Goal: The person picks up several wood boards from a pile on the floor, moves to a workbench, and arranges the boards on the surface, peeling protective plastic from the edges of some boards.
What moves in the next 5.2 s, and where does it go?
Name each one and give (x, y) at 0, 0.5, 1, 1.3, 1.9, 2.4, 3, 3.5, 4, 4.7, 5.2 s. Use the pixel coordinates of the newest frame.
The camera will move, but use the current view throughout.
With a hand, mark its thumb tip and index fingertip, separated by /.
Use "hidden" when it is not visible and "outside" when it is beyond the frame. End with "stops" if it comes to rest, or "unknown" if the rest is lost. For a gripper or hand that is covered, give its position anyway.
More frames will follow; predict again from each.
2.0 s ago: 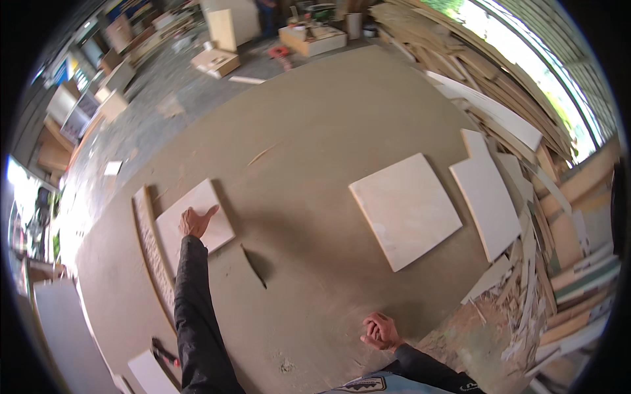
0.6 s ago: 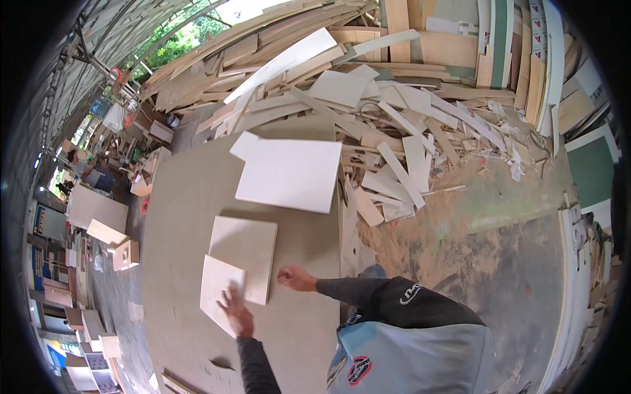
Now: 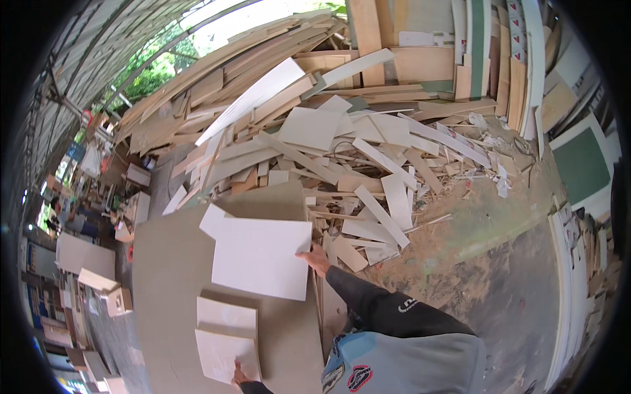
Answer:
small white board: (227, 357) (227, 351) (225, 350) (227, 349) (283, 359) (346, 291) (389, 220) (317, 163) (307, 166) hidden hidden
square pale wood board: (228, 318) (228, 318) (212, 315) (219, 312) (267, 333) (345, 275) (391, 220) (319, 164) (309, 171) hidden hidden
left hand: (237, 358)/(242, 362) (240, 356)/(245, 355) (237, 356)/(239, 356) (240, 346)/(240, 345) (275, 336)/(270, 328) (339, 331)/(327, 319) (368, 227)/(366, 222) (310, 170)/(309, 174) (331, 188)/(335, 199) (435, 190)/(435, 193) (454, 195)/(449, 194)
right hand: (297, 252)/(300, 248) (297, 236)/(306, 226) (230, 334)/(220, 316) (237, 327)/(237, 319) (298, 354)/(284, 334) (387, 271)/(380, 258) (465, 318)/(463, 320) (456, 272)/(453, 274) (449, 283)/(447, 287) (489, 256)/(488, 258) (506, 206)/(503, 207)

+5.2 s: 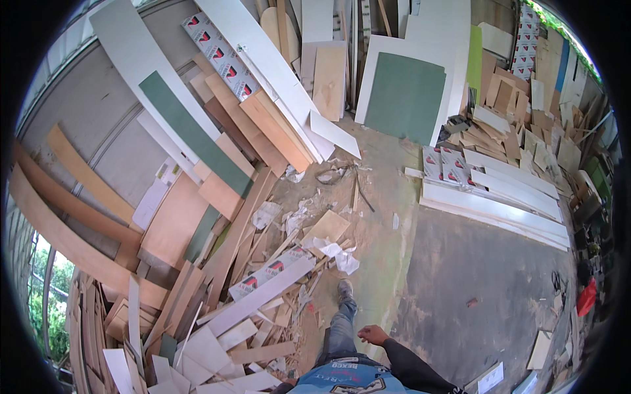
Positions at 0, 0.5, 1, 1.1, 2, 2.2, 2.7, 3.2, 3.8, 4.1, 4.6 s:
long white laminated board: (284, 105) (284, 105) (284, 105) (284, 105) (273, 83) (278, 83) (252, 95) (230, 82) (376, 132) (451, 143) (457, 165)
left hand: (302, 377)/(299, 376) (299, 229)/(301, 229) (305, 157)/(307, 160) (301, 141)/(304, 141) (269, 80)/(265, 84) (276, 76)/(275, 80) (271, 85)/(269, 88) (273, 63)/(268, 67) (394, 47)/(385, 49) (478, 64)/(487, 74) (516, 117)/(517, 129)
right hand: (363, 335)/(362, 333) (413, 255)/(411, 260) (395, 223)/(397, 226) (408, 182)/(409, 185) (362, 155)/(362, 157) (365, 141)/(365, 145) (354, 123)/(356, 124) (309, 92)/(307, 89) (325, 100)/(316, 101) (364, 103)/(353, 104) (392, 118)/(376, 119)

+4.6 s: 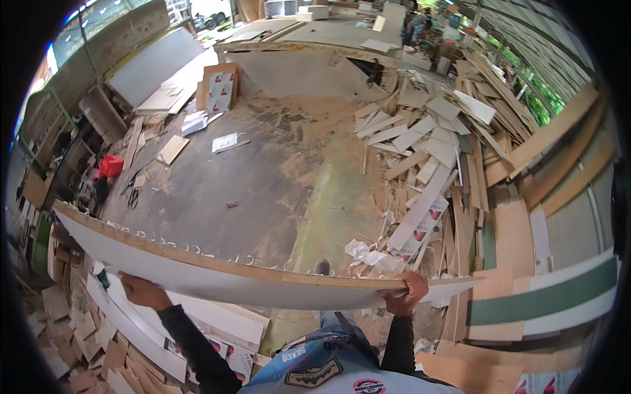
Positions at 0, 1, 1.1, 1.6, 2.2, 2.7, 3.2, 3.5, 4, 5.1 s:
long white laminated board: (246, 284) (243, 22) (242, 20) (258, 19) (280, 22) (286, 3) outside (373, 16) outside (332, 29)
strip of protective plastic film: hidden (195, 150) (202, 142) (232, 74) (246, 54) (254, 54) (283, 43) (301, 37) (331, 30) (381, 31)
left hand: (121, 271)/(130, 266) (216, 156)/(216, 158) (238, 155)/(238, 159) (235, 138)/(234, 147) (235, 35)/(234, 34) (254, 57)/(255, 59) (306, 47)/(308, 50) (320, 44)/(323, 43) (296, 34)/(291, 32) (282, 40)/(276, 38)
right hand: (373, 288)/(398, 284) (317, 93)/(334, 88) (312, 81)/(328, 76) (320, 48)/(334, 51) (326, 31)/(338, 32) (323, 12)/(331, 11) outside outside (395, 31)/(397, 33) (351, 53)/(351, 56)

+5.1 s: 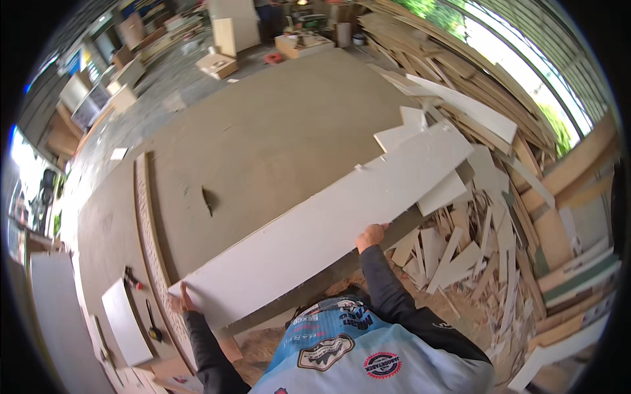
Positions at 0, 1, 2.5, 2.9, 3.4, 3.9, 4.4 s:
wide white rectangular panel: (434, 189) (424, 200) (483, 195) (484, 165) stops
long white laminated board: (330, 225) (375, 191) (373, 197) (354, 206) (353, 210) (346, 213) (319, 226)
left hand: (185, 285)/(170, 291) (373, 206)/(379, 206) (372, 220)/(377, 229) (380, 218)/(385, 224) (383, 219)/(389, 222) (369, 236)/(371, 238) (275, 305)/(256, 293)
right hand: (381, 219)/(374, 216) (438, 183)/(450, 178) (500, 196)/(504, 204) (476, 178)/(478, 181) (452, 192)/(447, 194) (452, 191)/(444, 192) (438, 187)/(447, 183)

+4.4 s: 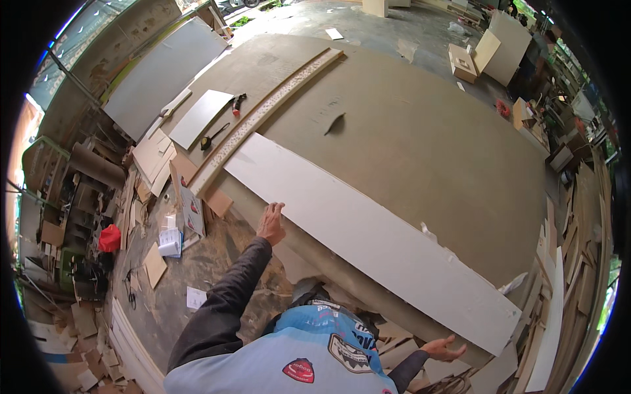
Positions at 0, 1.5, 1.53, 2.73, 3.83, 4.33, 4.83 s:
long white laminated board: (370, 234) (350, 201) (351, 201) (357, 192) (373, 198) (372, 199) (369, 194)
strip of protective plastic film: (513, 285) (499, 245) (499, 245) (504, 234) (513, 235) (513, 237) (507, 232)
left hand: (280, 226)/(283, 206) (265, 180)/(287, 158) (265, 179)/(287, 157) (269, 174)/(291, 150) (273, 169)/(295, 143) (274, 168)/(297, 142) unknown
right hand: (454, 336)/(461, 343) (371, 259)/(384, 239) (372, 258)/(384, 238) (372, 243)/(386, 226) unknown

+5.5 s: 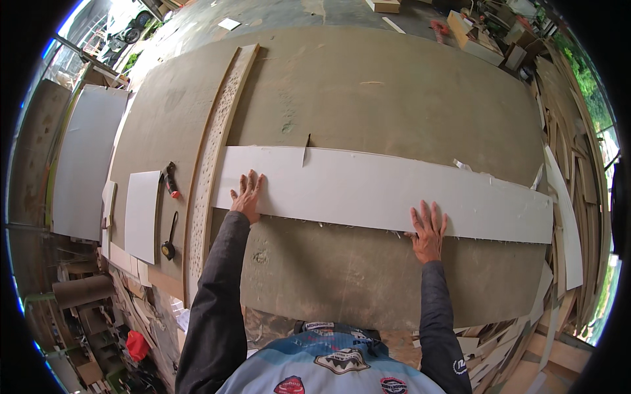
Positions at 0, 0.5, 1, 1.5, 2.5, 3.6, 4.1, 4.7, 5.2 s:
long white laminated board: (380, 191) (380, 189) (382, 182) (387, 178) (395, 169) (395, 165) (432, 163) (447, 154) (449, 157)
strip of protective plastic film: (536, 178) (536, 177) (535, 171) (536, 166) (533, 155) (532, 154) (532, 148) hidden hidden
short white board offcut: hidden hidden hidden hidden hidden hidden (264, 143) (272, 108) (277, 104)
left hand: (253, 214)/(261, 175) (252, 212)/(261, 171) (255, 206)/(263, 165) (255, 200)/(261, 160) (253, 185)/(261, 150) (252, 179)/(261, 145) (255, 174)/(262, 140) (260, 137)/(271, 103) (307, 115)/(297, 85)
right hand: (406, 233)/(413, 208) (407, 230)/(412, 204) (407, 223)/(412, 199) (407, 218)/(411, 193) (404, 206)/(409, 182) unknown

